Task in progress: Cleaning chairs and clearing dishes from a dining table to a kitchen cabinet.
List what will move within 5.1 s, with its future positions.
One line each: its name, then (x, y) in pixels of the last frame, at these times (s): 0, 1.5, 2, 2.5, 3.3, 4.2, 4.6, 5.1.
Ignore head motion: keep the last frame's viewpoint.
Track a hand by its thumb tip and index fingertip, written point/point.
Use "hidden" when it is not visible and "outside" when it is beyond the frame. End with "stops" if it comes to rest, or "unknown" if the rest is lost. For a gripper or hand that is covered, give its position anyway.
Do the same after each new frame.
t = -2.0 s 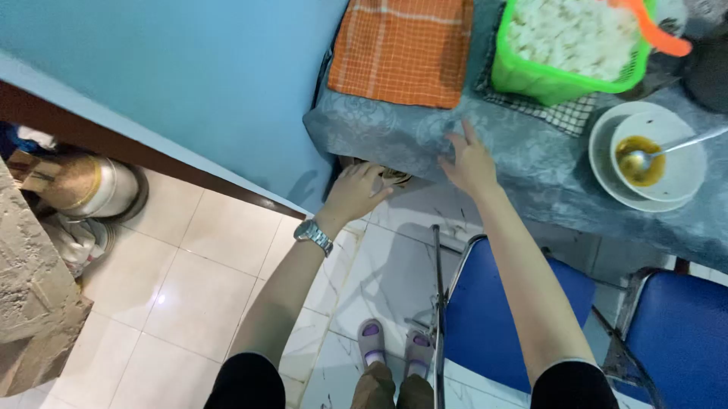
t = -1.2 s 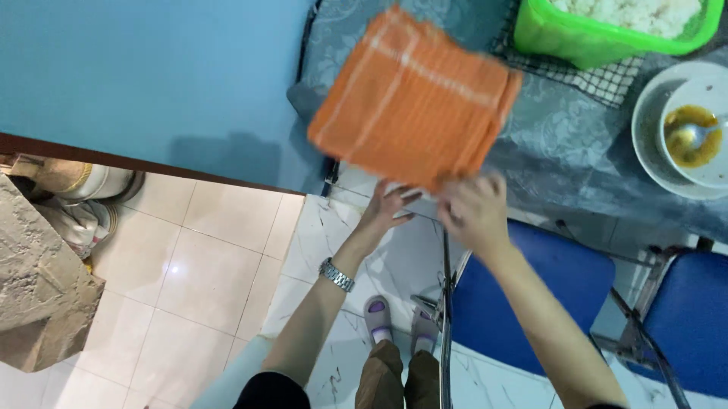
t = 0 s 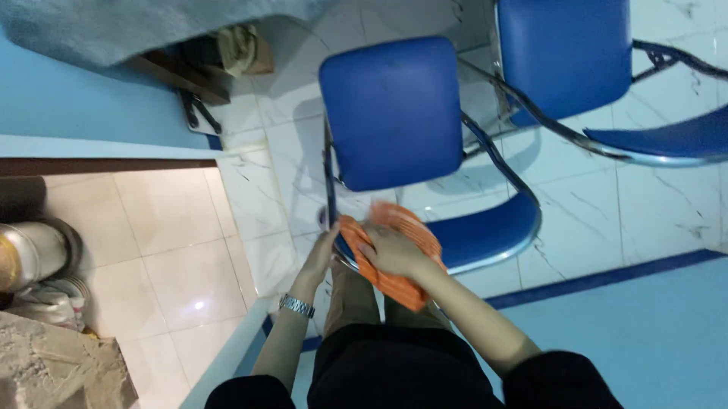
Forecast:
orange checked cloth: (392, 252) (383, 136) (353, 102) (418, 95) (423, 89) (519, 177) (502, 157) (488, 41)
blue folding chair: (409, 153) (418, 156) (412, 137) (409, 140) (408, 150) (410, 158) (407, 147) (397, 97)
left hand: (341, 216)/(335, 230) (351, 225)/(343, 223) (342, 227)/(337, 211) (343, 224)/(336, 211) (341, 201)/(328, 201) (346, 238)/(346, 242) (336, 220)/(337, 222) (314, 130)/(312, 129)
right hand: (360, 246)/(363, 228) (390, 153)/(385, 146) (344, 131)/(336, 115) (407, 147)/(418, 119) (421, 120)/(423, 113) (511, 189)/(543, 193) (509, 175)/(521, 178) (498, 71)/(505, 81)

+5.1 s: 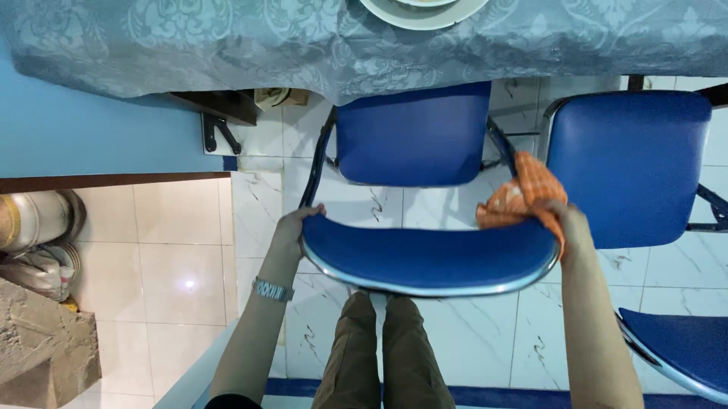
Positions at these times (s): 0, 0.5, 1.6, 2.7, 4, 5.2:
orange checked cloth: (526, 195) (542, 118) (595, 256) outside (675, 148) outside
blue folding chair: (419, 182) (425, 152) (428, 126) stops
blue folding chair: (637, 199) (637, 199) (637, 199) (650, 240) (637, 201) (648, 210)
left hand: (318, 210)/(316, 207) (314, 143)/(315, 143) (342, 204)/(355, 215) (585, 285)/(574, 275) (585, 256)/(556, 238) (602, 249)/(563, 251)
right hand: (532, 205)/(538, 210) (554, 138)/(541, 138) (643, 270)/(636, 250) outside (658, 174)/(673, 157) outside

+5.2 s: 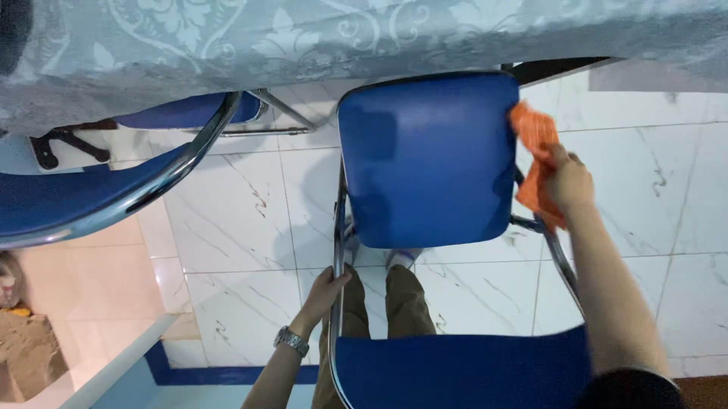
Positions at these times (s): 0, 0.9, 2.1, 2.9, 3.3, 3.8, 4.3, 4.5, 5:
orange checked cloth: (537, 161) (582, 268) (589, 93) (189, 316) outside outside outside outside outside
blue folding chair: (438, 216) (438, 234) (432, 140) (368, 142) stops
left hand: (354, 273)/(341, 269) (321, 275)/(333, 296) (259, 112)/(281, 109) (108, 359)/(169, 331) outside outside outside outside outside
right hand: (550, 173)/(550, 149) (594, 288)/(591, 265) (660, 84)/(615, 72) (148, 326)/(166, 305) outside outside outside outside outside

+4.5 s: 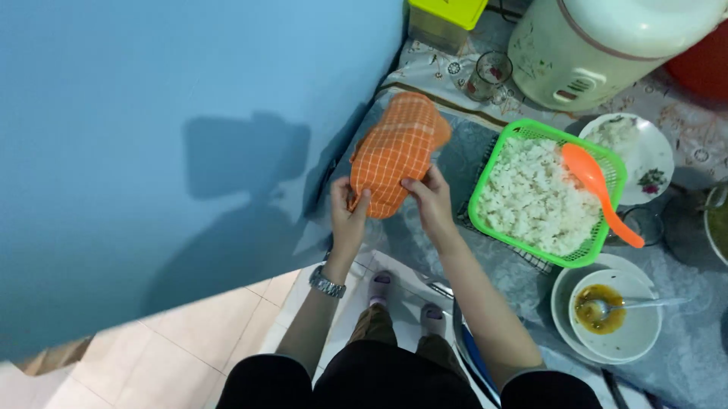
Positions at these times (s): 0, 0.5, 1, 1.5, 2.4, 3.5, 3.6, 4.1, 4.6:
orange checked cloth: (397, 153) (393, 166) (392, 170) (387, 172) (409, 150) stops
green rice basket with orange paddle: (546, 193) (546, 193) (546, 193) (546, 193) (546, 193) (548, 190) (551, 188) (526, 188) (518, 183)
left hand: (369, 187)/(358, 180) (378, 196)/(352, 190) (374, 170)/(370, 170) (363, 174)/(352, 187) (402, 174)/(382, 152) (491, 161)/(500, 160) (493, 159)/(497, 162) (461, 163)/(464, 164) (460, 162)/(459, 163)
right hand: (400, 181)/(406, 162) (389, 199)/(396, 202) (408, 176)/(385, 186) (405, 187)/(401, 189) (390, 227)/(405, 200) (610, 229)/(603, 221) (601, 216)/(599, 215) (587, 224)/(584, 216) (576, 217)/(575, 215)

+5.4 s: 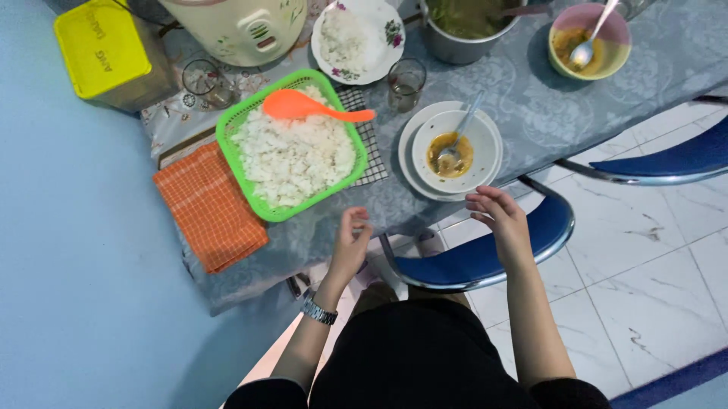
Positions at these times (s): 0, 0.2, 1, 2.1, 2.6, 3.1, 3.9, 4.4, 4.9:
pink and yellow bowl with spoon: (589, 42) (589, 42) (579, 51) (447, 160) (428, 171) (437, 165) (451, 155) stops
metal spoon: (461, 131) (461, 131) (461, 131) (461, 131) (461, 131) (507, 95) (479, 131) (471, 141) (473, 147)
left hand: (370, 228)/(366, 210) (398, 218)/(391, 204) (410, 177)/(398, 168) (442, 189)/(428, 186) (415, 197)/(407, 195) (420, 185)/(407, 178) (436, 173)/(422, 165) (433, 166)/(416, 167) (399, 176)/(398, 183)
right hand: (483, 199)/(479, 189) (519, 171)/(513, 163) (597, 72)/(599, 63) (493, 174)/(486, 161) (473, 98)/(489, 91) (535, 63)/(529, 71) (524, 99)/(515, 108) (507, 115)/(499, 120) (504, 143)/(499, 127)

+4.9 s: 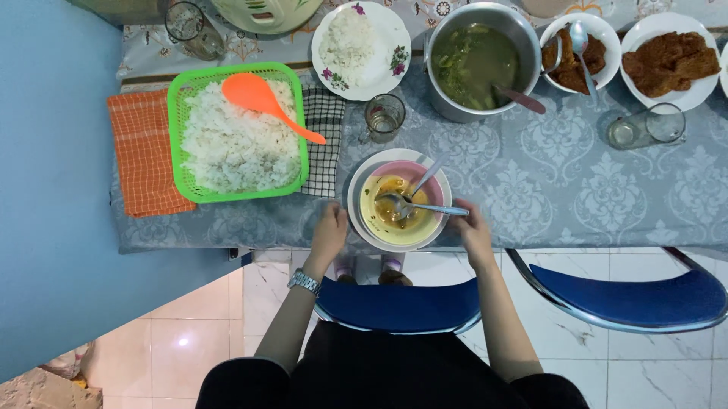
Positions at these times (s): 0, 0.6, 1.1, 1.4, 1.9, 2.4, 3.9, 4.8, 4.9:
pink and yellow bowl with spoon: (400, 202) (396, 205) (358, 251) (290, 327) outside outside outside outside outside
white plate with white bowl: (399, 200) (395, 206) (331, 279) outside outside outside outside outside outside
metal spoon: (423, 207) (418, 209) (382, 247) (311, 311) outside outside outside outside outside
left hand: (340, 205)/(340, 209) (352, 218)/(348, 204) (308, 288)/(306, 270) (254, 388)/(245, 368) outside outside outside outside outside
right hand: (451, 218)/(456, 199) (439, 230)/(444, 200) (416, 261)/(413, 225) (347, 316)/(340, 274) outside outside outside outside outside

